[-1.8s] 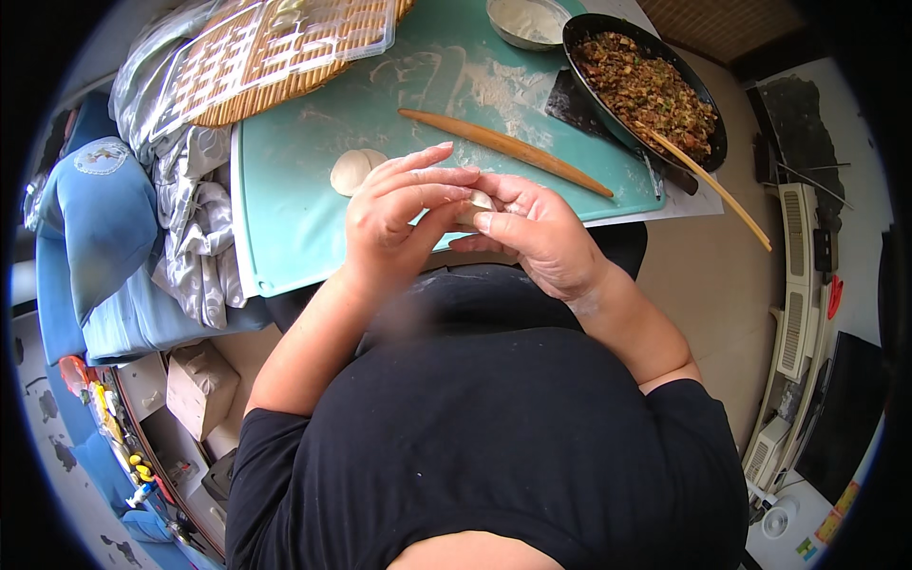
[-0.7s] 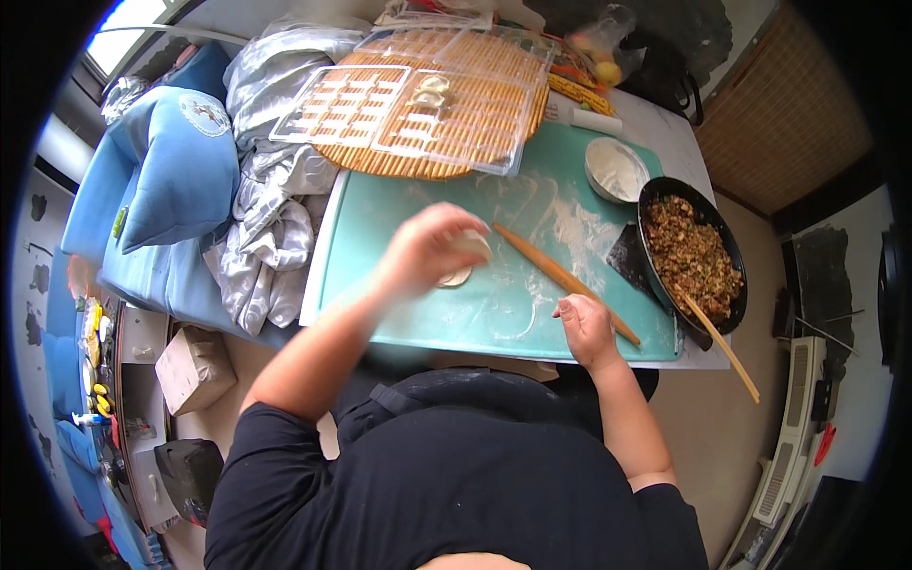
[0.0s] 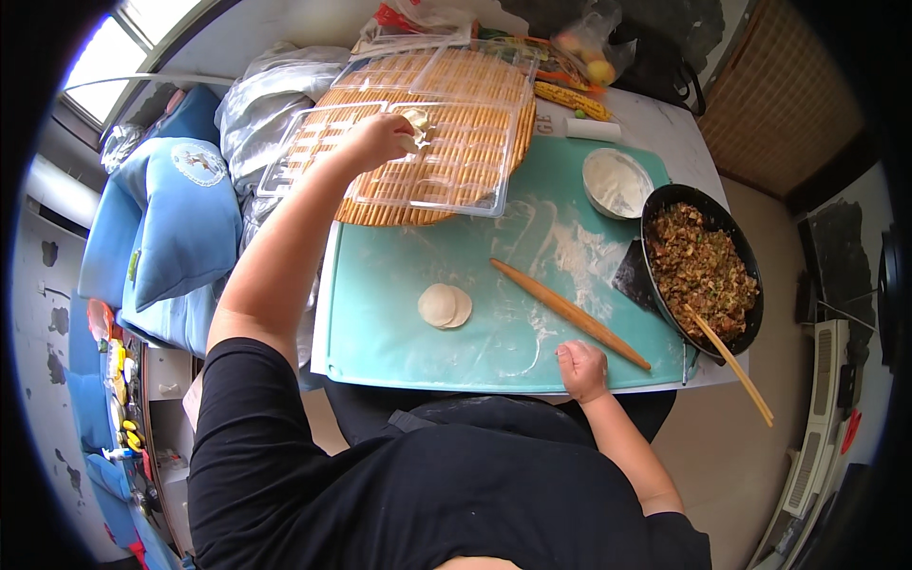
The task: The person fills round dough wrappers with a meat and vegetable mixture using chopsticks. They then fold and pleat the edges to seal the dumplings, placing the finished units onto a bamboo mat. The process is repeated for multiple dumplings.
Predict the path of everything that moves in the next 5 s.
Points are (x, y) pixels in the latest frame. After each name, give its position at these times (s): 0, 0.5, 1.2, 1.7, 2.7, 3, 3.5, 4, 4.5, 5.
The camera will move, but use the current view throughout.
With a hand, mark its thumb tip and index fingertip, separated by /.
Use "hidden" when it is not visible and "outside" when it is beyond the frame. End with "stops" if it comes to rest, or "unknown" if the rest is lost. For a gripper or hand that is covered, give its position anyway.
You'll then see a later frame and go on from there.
round dough wrapper: (436, 304) (436, 304) (436, 304) (436, 304) (436, 304) (436, 304) (436, 304) (440, 304) (503, 338) (538, 350)
left hand: (402, 153)/(409, 134) (397, 151)/(404, 136) (399, 147)/(401, 142) (401, 150)/(400, 140) (398, 153)/(403, 140) (397, 151)/(405, 142) (431, 252)/(438, 248) (435, 294)/(428, 282) (488, 317)/(489, 311) (527, 334)/(533, 330)
right hand: (560, 348)/(562, 352) (561, 347)/(562, 351) (562, 346)/(564, 351) (561, 345)/(563, 351) (561, 344)/(563, 351) (561, 343)/(563, 351) (561, 343)/(567, 349) (561, 340)/(563, 342) (521, 329)/(512, 327) (544, 338)/(541, 327)

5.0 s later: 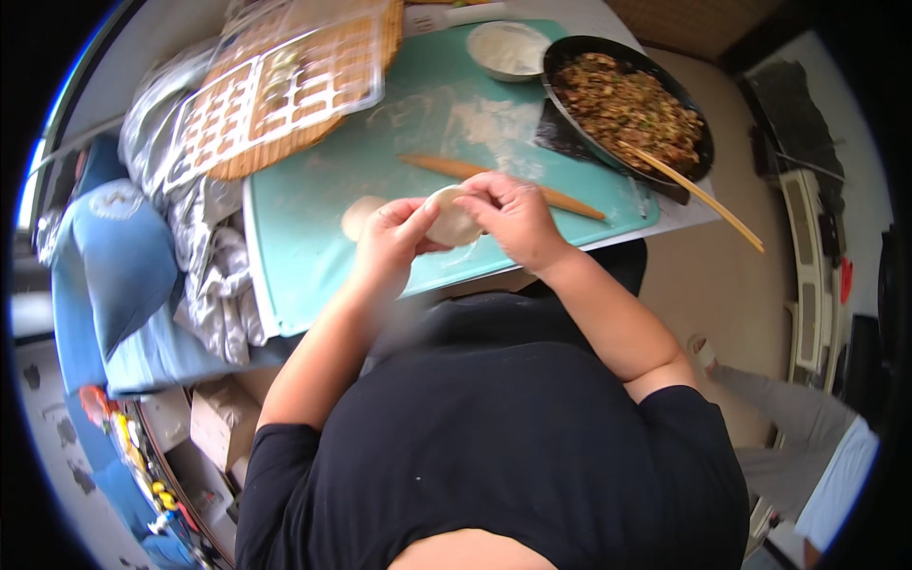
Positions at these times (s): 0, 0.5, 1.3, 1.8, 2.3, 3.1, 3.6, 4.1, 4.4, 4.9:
round dough wrapper: (453, 215) (460, 194) (477, 202) (505, 205) (533, 188) (581, 152) (566, 165) (552, 178) (551, 175) (596, 146)
pair of long wooden chopsticks: (698, 192) (698, 192) (753, 162) (755, 192) (741, 191) (750, 177) (746, 177) (748, 176) (732, 165) (727, 156)
left hand: (437, 205)/(450, 203) (469, 198)/(474, 181) (479, 195)/(486, 186) (501, 192)/(512, 191) (529, 171)/(539, 174) (573, 132)/(583, 136) unknown
right hand: (460, 206)/(456, 197) (674, 212)/(673, 222) (769, 150)/(750, 145) (770, 180)/(751, 179) (754, 179)/(737, 178) (763, 164)/(745, 160) (764, 168)/(744, 166) (761, 160)/(739, 162) (761, 160)/(740, 158) (768, 164)/(746, 159)

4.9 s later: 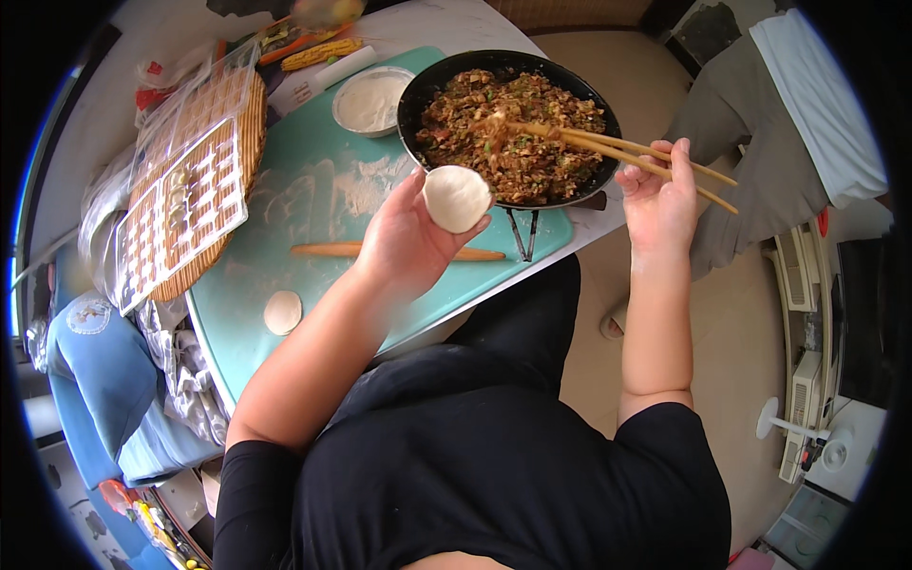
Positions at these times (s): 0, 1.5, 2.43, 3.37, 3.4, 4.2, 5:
round dough wrapper: (456, 198) (433, 227) hidden (448, 183) (446, 184) (448, 183) (449, 203)
pair of long wooden chopsticks: (627, 152) (633, 174) (604, 173) (528, 290) (524, 291) (643, 185) (591, 206)
left hand: (417, 169)/(466, 168) (397, 200)/(449, 200) unknown
right hand: (686, 143)/(655, 147) (660, 153)/(633, 160) (619, 141)/(595, 156) (525, 315)/(525, 276) (517, 324)/(517, 282) (684, 175)/(654, 166) (680, 192)/(636, 193)

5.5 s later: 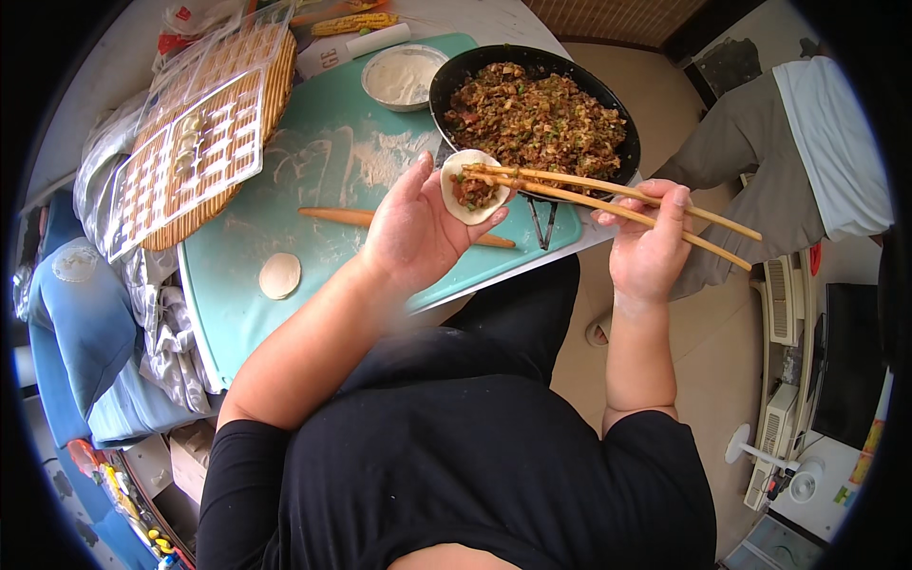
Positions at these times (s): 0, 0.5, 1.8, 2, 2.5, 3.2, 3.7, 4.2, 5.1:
round dough wrapper: (475, 187) (472, 203) (467, 213) (458, 210) (440, 219) (389, 243) (383, 288) (347, 304) (326, 321)
pair of long wooden chopsticks: (616, 199) (659, 183) (623, 173) (626, 173) (644, 178) (612, 217) stops
left hand: (428, 150)/(489, 155) (426, 158)/(493, 174) (421, 171)/(490, 185) (412, 169)/(481, 181) (420, 188)/(456, 192) (359, 214)/(406, 213) (356, 262)/(398, 255) (346, 297)/(366, 271) (317, 322)/(341, 278)
right hand: (691, 196)/(651, 189) (739, 166)/(702, 165) (674, 135)/(641, 148) (696, 136)/(666, 145) (668, 154)/(646, 160) (591, 224)/(590, 240) (415, 323)/(397, 316) (368, 337)/(359, 332) (346, 327)/(342, 323)

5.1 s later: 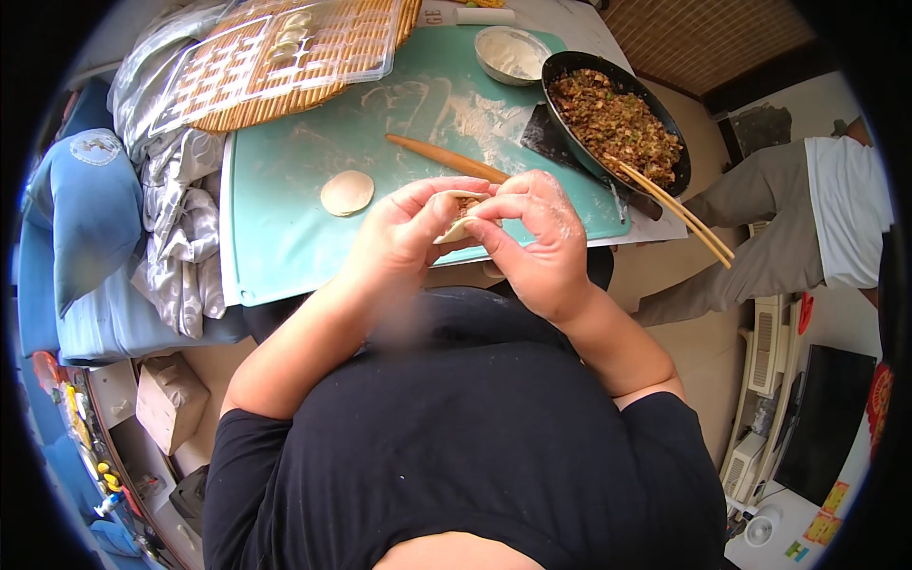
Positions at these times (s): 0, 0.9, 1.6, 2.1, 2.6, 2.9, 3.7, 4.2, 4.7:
round dough wrapper: (462, 215) (440, 232) (458, 218) (455, 218) (448, 213) (447, 213) (436, 211) (437, 212) (439, 218)
left hand: (465, 208)/(482, 183) (471, 249)/(462, 163) (465, 246)/(459, 188) (461, 247)/(459, 190) (461, 234)/(456, 182) (458, 234)/(456, 182) (453, 231)/(447, 180) (459, 230)/(449, 180) (457, 235)/(449, 190)
right hand: (477, 227)/(484, 218) (470, 228)/(469, 213) (511, 221)/(501, 207) (516, 209)/(519, 201) (475, 230)/(485, 220) (474, 223)/(485, 216) (473, 226)/(478, 206) (470, 222)/(480, 213) (459, 229)/(451, 191)

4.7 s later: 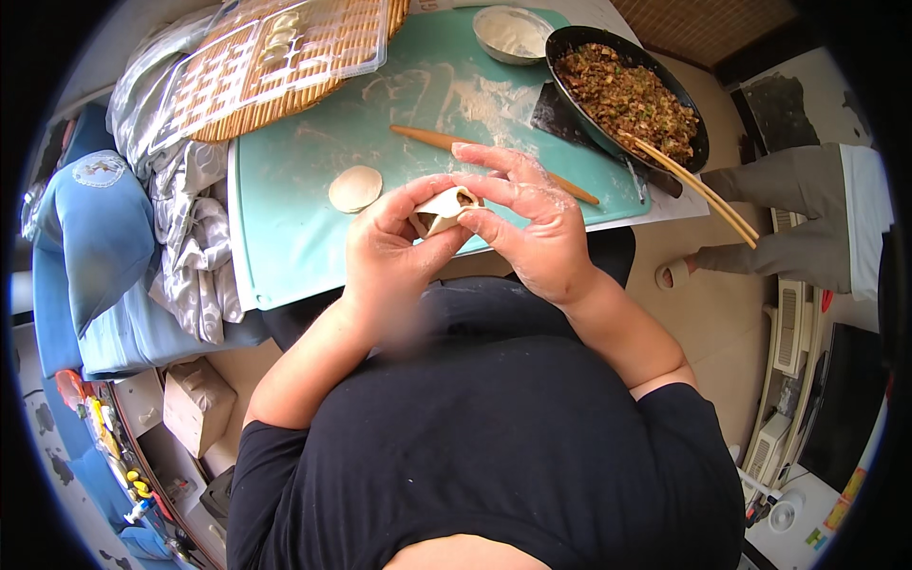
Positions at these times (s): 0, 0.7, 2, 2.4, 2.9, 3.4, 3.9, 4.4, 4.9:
round dough wrapper: (446, 211) (452, 214) (462, 211) (472, 193) (476, 191) (477, 192) (478, 194) (476, 209) (481, 210)
left hand: (466, 228)/(454, 181) (473, 233)/(461, 188) (471, 230)/(469, 184) (456, 203)/(442, 170) (445, 195)/(440, 196) (451, 208)/(443, 203) (442, 208)/(420, 171) (437, 350)/(458, 208) (477, 335)/(475, 208)
right hand: (468, 221)/(455, 181) (476, 213)/(471, 189) (483, 226)/(458, 169) (491, 211)/(470, 167) (479, 215)/(474, 169) (474, 216)/(473, 171) (479, 216)/(475, 170) (468, 224)/(457, 185) (469, 221)/(460, 183)

